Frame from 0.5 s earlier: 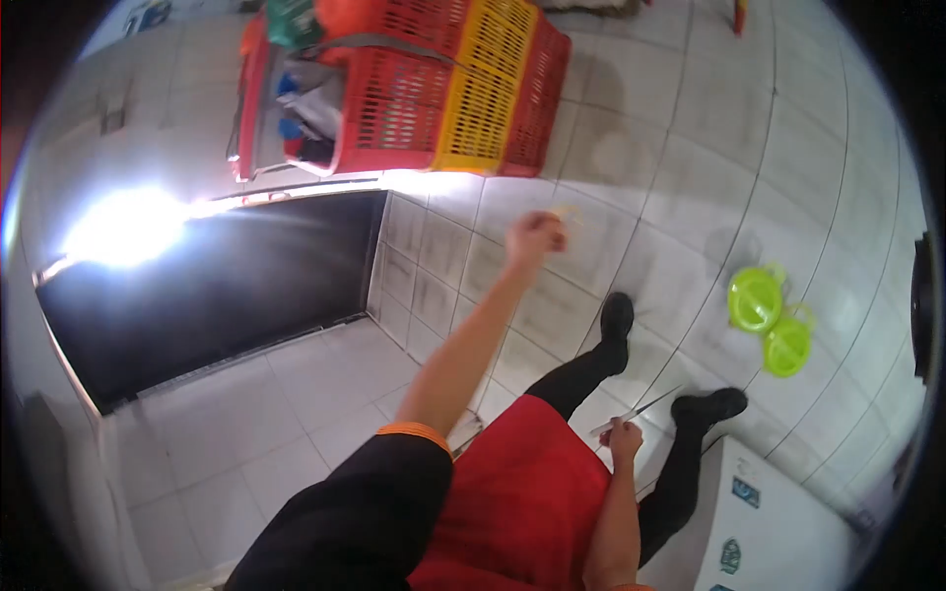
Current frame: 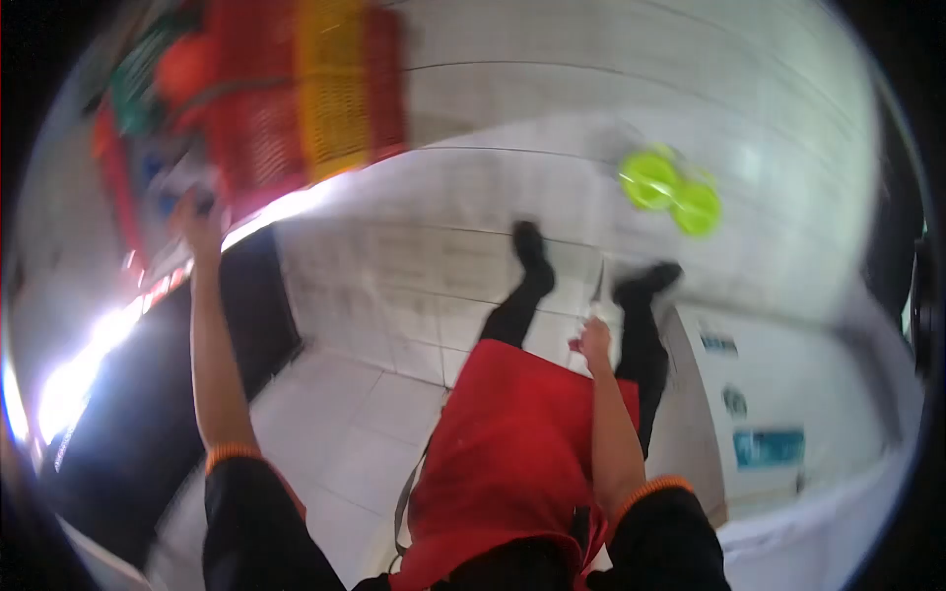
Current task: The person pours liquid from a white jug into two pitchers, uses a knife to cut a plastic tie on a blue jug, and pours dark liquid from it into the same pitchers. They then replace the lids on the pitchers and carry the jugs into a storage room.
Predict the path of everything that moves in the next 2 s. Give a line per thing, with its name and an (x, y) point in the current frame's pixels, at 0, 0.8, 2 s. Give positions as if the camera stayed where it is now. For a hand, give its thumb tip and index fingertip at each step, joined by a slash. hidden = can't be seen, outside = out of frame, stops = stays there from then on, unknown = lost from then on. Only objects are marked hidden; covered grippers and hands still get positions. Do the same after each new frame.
white-handled knife: (596, 295) (711, 177) (706, 248)
pitcher with green lid: (649, 179) (647, 188) (630, 180)
left hand: (214, 199)/(202, 186) (653, 168)/(668, 173) (631, 208)/(628, 206)
right hand: (576, 324)/(579, 326) (716, 182)/(709, 174) (678, 240)/(682, 233)

